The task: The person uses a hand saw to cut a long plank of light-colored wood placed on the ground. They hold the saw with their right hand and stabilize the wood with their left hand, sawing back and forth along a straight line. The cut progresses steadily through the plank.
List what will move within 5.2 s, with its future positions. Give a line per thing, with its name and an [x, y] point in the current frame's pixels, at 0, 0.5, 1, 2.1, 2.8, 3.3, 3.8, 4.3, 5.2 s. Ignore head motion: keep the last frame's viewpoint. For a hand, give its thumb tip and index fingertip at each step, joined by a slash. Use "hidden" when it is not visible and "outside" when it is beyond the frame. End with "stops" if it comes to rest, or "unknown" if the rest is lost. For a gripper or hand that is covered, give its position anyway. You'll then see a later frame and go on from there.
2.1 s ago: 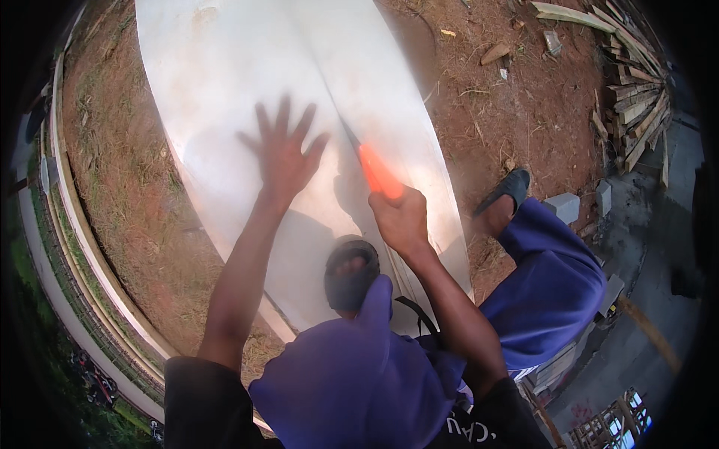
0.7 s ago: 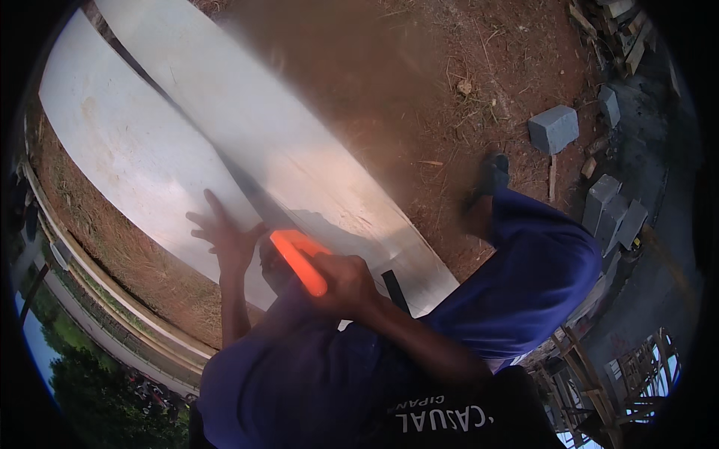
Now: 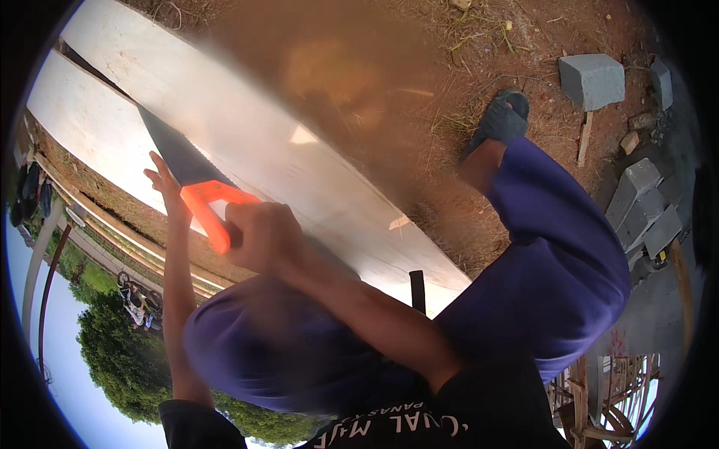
hand saw with orange handle: [197, 185] [198, 183] [201, 174] [245, 165] [163, 116] [184, 141] [200, 147] [231, 182] [267, 225]
left hand: [185, 164]/[156, 155] [221, 158]/[173, 124] [230, 165]/[185, 121] unknown
right hand: [231, 241]/[243, 232] [230, 229]/[242, 232] [238, 220]/[252, 229] [274, 189]/[284, 194] [193, 133]/[205, 146] [218, 174]/[233, 183] [237, 187]/[248, 197] [263, 230]/[270, 234] [299, 286]/[297, 275]

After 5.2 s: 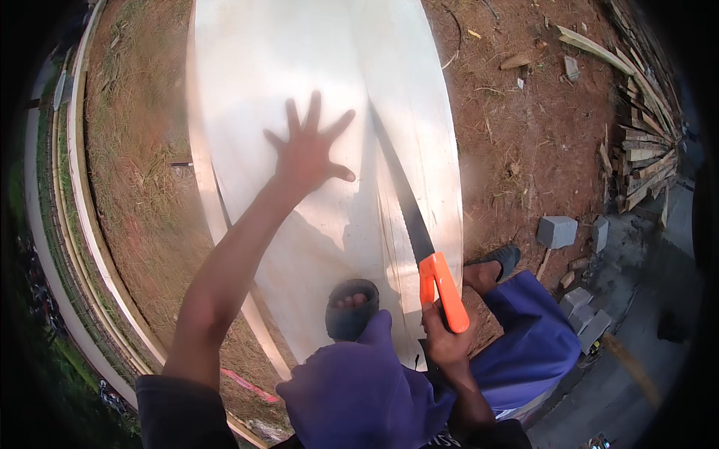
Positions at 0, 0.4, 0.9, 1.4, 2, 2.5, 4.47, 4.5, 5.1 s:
hand saw with orange handle: [421, 241] [388, 126] [378, 112] [385, 109] [379, 125] [398, 102] [413, 230] [406, 196] [397, 140]
right hand: [426, 307]/[423, 298] [392, 172]/[395, 188] [397, 148]/[402, 156] [399, 134]/[403, 143] [400, 164]/[407, 171] [402, 134]/[407, 153] [410, 274]/[408, 277] [404, 250]/[403, 255] [395, 184]/[396, 195]

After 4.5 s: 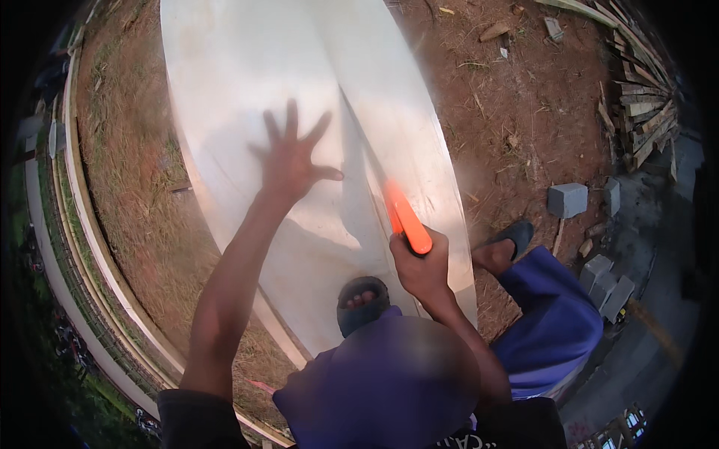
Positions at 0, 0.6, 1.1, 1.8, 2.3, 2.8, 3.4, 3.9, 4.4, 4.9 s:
hand saw with orange handle: [389, 185] [370, 130] [379, 165] [366, 129] [358, 123] [355, 125] [365, 122] [363, 116] [362, 128] [375, 166]
right hand: [395, 240]/[395, 245] [375, 174]/[379, 185] [381, 215]/[384, 223] [371, 184]/[377, 193] [367, 165]/[374, 178] [359, 165]/[369, 176] [370, 176]/[380, 191] [367, 154]/[377, 168] [364, 169]/[375, 183] [383, 217]/[391, 229]

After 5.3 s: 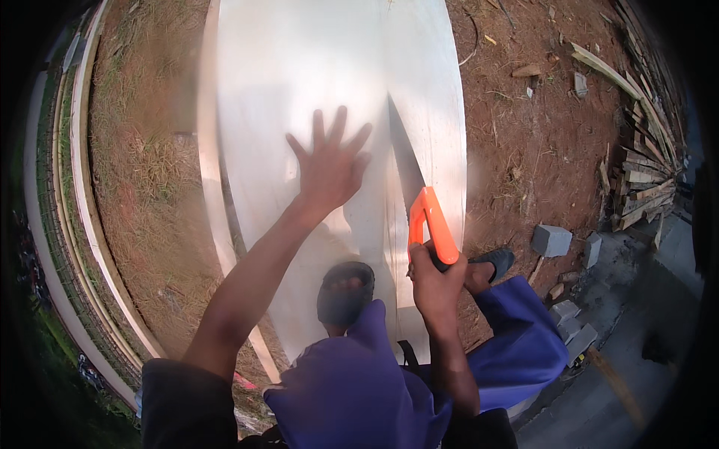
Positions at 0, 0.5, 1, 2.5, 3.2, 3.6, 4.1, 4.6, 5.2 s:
hand saw with orange handle: [419, 191] [412, 137] [415, 161] [423, 276] [414, 204] [421, 274] [419, 264] [421, 237] [415, 282]
left hand: [364, 156]/[366, 128] [371, 153]/[374, 127] [369, 154]/[372, 129] [368, 157]/[369, 132] [367, 156]/[368, 131] [367, 155]/[369, 131] [373, 166]/[356, 120] [377, 197]/[374, 141] [373, 195]/[369, 140]
right hand: [414, 245]/[414, 260] [405, 187]/[409, 203] [409, 212]/[413, 228] [425, 333]/[423, 329] [408, 252]/[410, 263] [419, 330]/[421, 335] [417, 327]/[416, 328] [418, 290]/[417, 295] [412, 339]/[414, 342]

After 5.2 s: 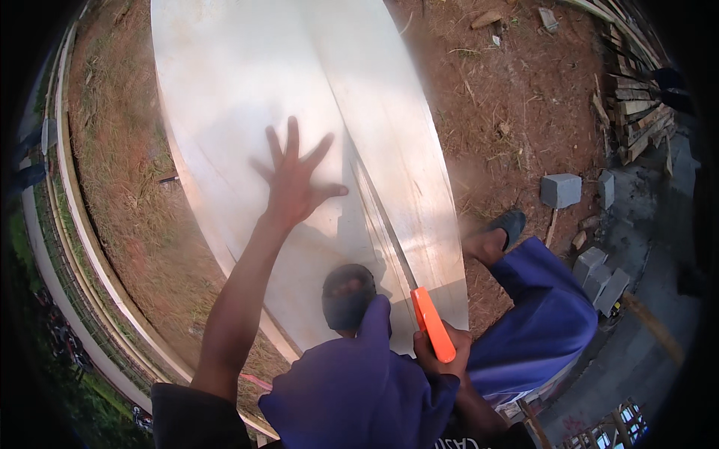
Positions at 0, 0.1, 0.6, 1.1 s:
hand saw with orange handle: [408, 273] [411, 278] [415, 296] [412, 279]

